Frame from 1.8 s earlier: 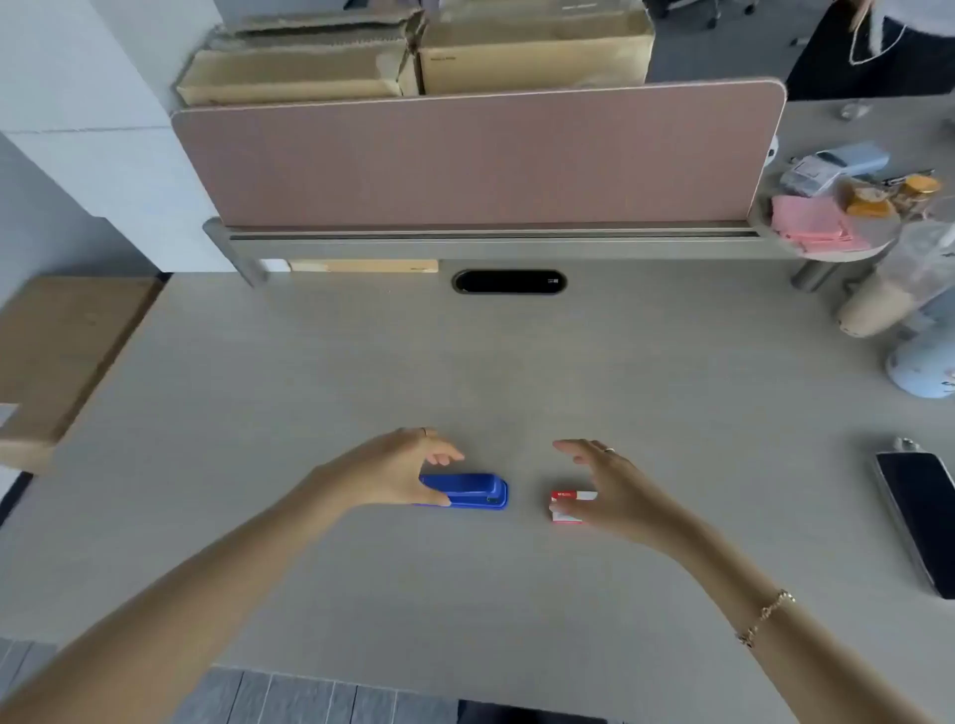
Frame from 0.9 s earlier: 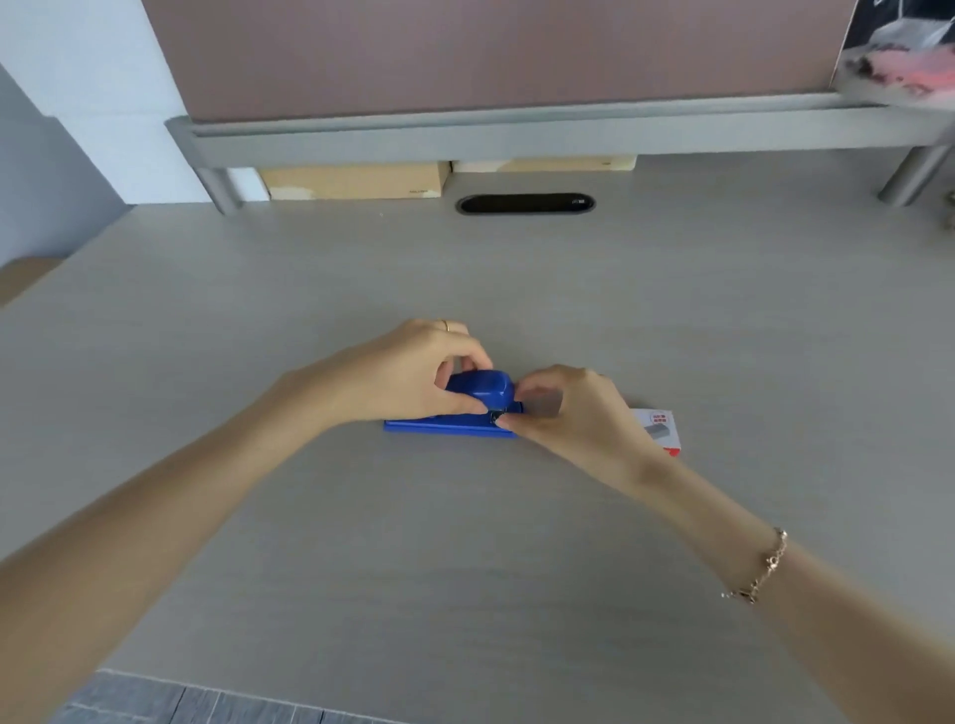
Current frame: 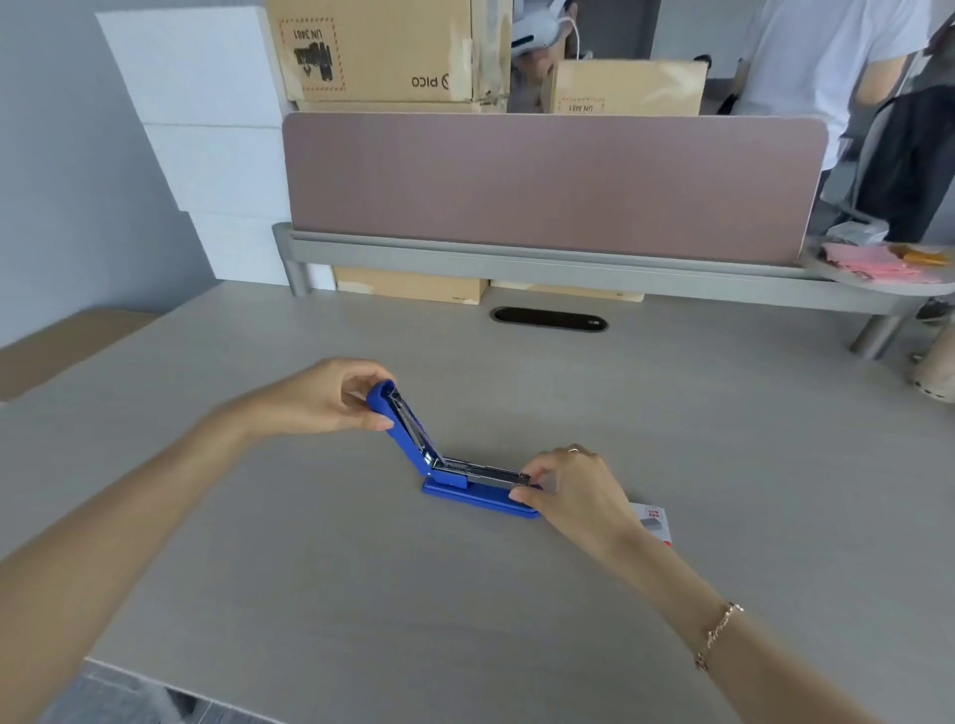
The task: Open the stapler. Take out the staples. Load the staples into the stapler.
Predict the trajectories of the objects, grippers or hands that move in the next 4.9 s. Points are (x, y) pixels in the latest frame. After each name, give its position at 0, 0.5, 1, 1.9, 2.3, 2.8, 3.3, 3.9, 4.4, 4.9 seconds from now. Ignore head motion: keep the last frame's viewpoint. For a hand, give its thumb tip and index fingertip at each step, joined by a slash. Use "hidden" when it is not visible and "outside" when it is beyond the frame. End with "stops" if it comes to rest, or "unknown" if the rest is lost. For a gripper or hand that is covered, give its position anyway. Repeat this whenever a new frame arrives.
blue stapler: (452, 475) (455, 491) (456, 514) stops
red and white staple box: (649, 522) (649, 522) (649, 522) (637, 522) (644, 524) (647, 526) (646, 526) (629, 522) (670, 529) (670, 529)
silver strip of staples: hidden hidden hidden hidden hidden hidden hidden (584, 483) (515, 471) (515, 475)
left hand: (387, 426)/(394, 406) (365, 496)/(365, 463) (525, 486)/(516, 450) (611, 535)/(598, 496) (600, 534)/(588, 501) (599, 523)/(598, 498) (601, 529)/(594, 502) (582, 457)/(577, 469) (507, 449)/(505, 463) (514, 478)/(509, 473)
right hand: (512, 479)/(519, 475) (514, 486)/(520, 477) (562, 510)/(571, 470) (636, 541)/(644, 503) (647, 539)/(655, 498) (654, 542)/(663, 502) (655, 545)/(666, 506) (604, 520)/(622, 476) (524, 477)/(530, 466) (523, 468)/(523, 461)

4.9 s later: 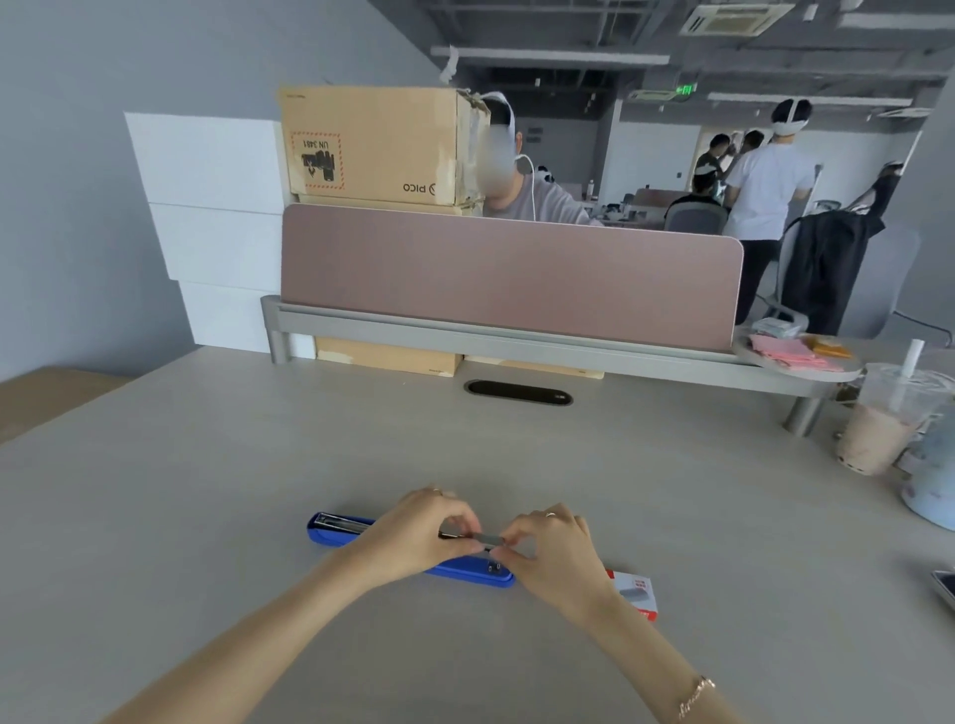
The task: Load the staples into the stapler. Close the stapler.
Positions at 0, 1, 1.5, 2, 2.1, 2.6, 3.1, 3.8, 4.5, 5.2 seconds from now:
blue stapler: (445, 563) (432, 557) (425, 552) (452, 552) (456, 553) (473, 559) (467, 558) (470, 578) (455, 577) (456, 578)
left hand: (487, 543)/(483, 538) (383, 568)/(396, 522) (321, 520)/(333, 496) (452, 505)/(454, 478) (466, 523)/(473, 492) (472, 545)/(491, 517) (451, 550)/(466, 529) (451, 554)/(467, 538) (420, 562)/(433, 531) (418, 557)/(428, 541)
right hand: (496, 533)/(495, 527) (496, 566)/(504, 551) (490, 571)/(498, 548) (491, 571)/(497, 552) (491, 573)/(497, 551) (493, 571)/(500, 556) (487, 534)/(486, 512) (491, 545)/(494, 527) (488, 580)/(493, 537) (485, 573)/(491, 547)

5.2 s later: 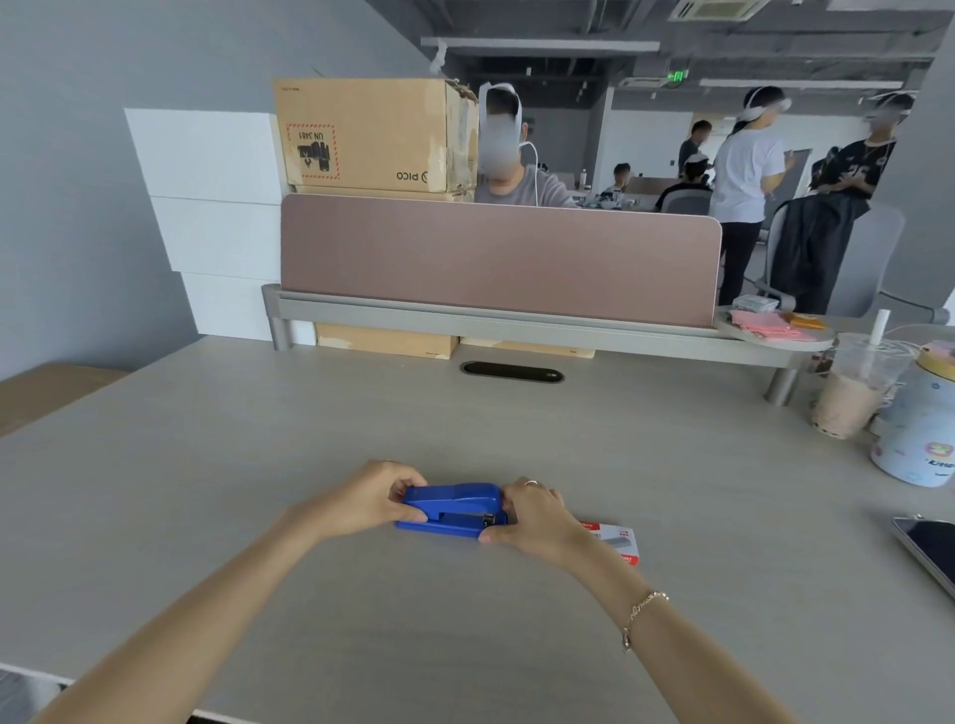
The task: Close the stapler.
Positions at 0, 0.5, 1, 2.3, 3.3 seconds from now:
blue stapler: (452, 509) (482, 484) (519, 421) (546, 373) (543, 378)
left hand: (419, 517)/(428, 502) (449, 493)/(457, 477) (492, 427)/(497, 415) (527, 378)/(528, 371) (524, 385)/(525, 378)
right hand: (481, 529)/(486, 507) (510, 502)/(521, 486) (543, 436)/(548, 423) (566, 385)/(572, 381) (564, 392)/(569, 385)

